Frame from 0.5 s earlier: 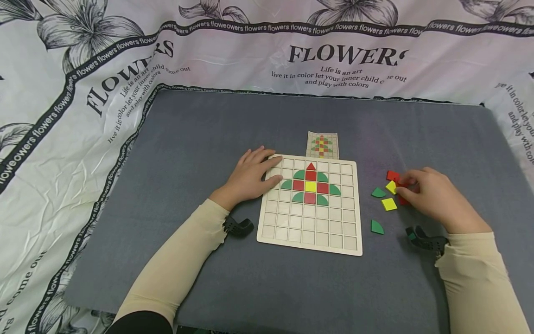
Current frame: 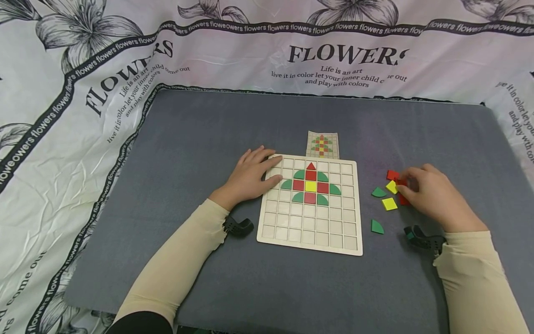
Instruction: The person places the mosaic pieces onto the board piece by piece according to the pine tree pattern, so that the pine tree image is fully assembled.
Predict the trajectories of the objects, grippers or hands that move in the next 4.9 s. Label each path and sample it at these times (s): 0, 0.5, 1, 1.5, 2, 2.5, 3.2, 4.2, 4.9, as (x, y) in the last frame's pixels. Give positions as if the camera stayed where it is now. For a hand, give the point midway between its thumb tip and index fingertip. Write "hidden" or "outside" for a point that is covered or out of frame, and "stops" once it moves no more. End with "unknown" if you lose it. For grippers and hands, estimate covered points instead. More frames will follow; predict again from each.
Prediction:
yellow square tile: (392, 187) (395, 186) (393, 190) (379, 188) (353, 196) (326, 202) (311, 211) stops
right hand: (399, 186) (397, 187) (398, 194) (386, 192) (358, 200) (331, 205) (317, 211) (318, 212) (348, 190)

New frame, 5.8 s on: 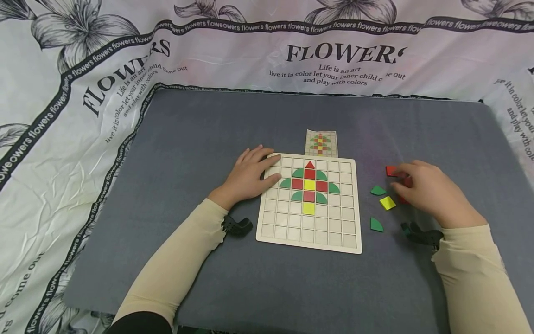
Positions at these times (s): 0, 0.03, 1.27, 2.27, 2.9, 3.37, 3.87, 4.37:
red square tile: (407, 182) (407, 182) (393, 186) (328, 208) (321, 210) stops
right hand: (393, 180) (394, 181) (393, 184) (329, 212) (323, 217) (324, 215) (356, 188) (389, 174)

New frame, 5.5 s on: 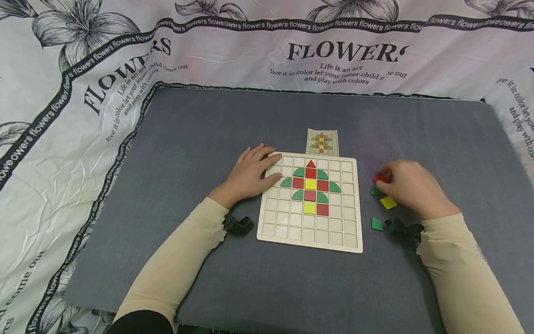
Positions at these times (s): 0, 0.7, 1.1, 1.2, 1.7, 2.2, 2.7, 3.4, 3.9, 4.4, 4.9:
red square tile: (381, 179) (352, 182) (333, 187) (327, 189) (304, 201) (296, 207) stops
right hand: (381, 179) (351, 184) (333, 191) (328, 193) (307, 206) (299, 210) (298, 211) (311, 202) (341, 191) (367, 186) (378, 191)

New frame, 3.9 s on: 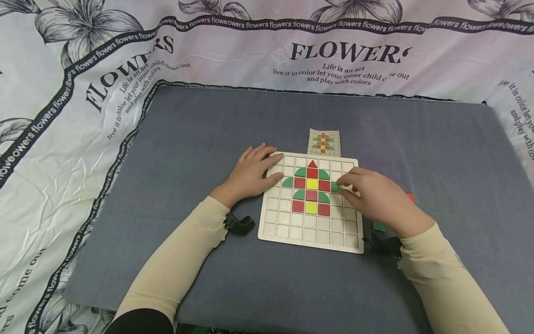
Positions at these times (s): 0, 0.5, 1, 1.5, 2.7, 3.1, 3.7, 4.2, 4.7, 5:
green quarter-circle tile: (378, 192) (378, 191) (378, 191) (377, 194) (339, 211) stops
right hand: (343, 192) (369, 187) (379, 192) (379, 196) (343, 206) (337, 209) (337, 211) (336, 213) (358, 211) (371, 218)

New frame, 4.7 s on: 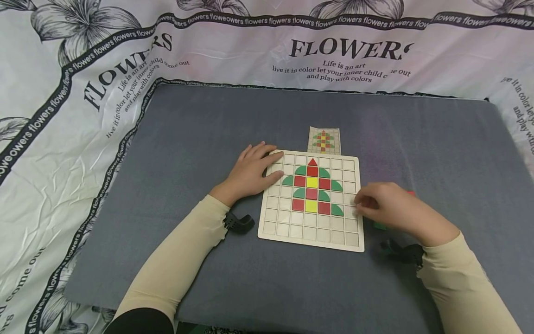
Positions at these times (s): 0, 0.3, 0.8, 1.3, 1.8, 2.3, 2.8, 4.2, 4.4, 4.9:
green quarter-circle tile: (380, 225) (380, 225) (378, 222) (369, 217) (357, 207) (326, 195) (295, 196) (287, 207) stops
right hand: (358, 210) (372, 217) (382, 226) (376, 220) (363, 207) (330, 195) (301, 197) (286, 200) (293, 197) (361, 193)

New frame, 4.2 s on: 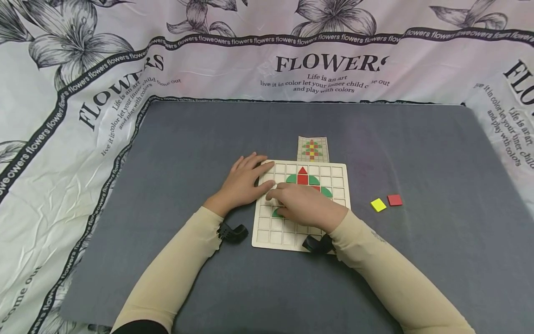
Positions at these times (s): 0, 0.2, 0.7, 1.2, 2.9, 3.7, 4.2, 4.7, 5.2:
red square tile: (395, 200) (395, 200) (393, 200) (391, 199) (333, 209) (301, 225) stops
right hand: (277, 207) (283, 204) (347, 197) (384, 197) (339, 209) (306, 225) (305, 227) (314, 221) (348, 203)

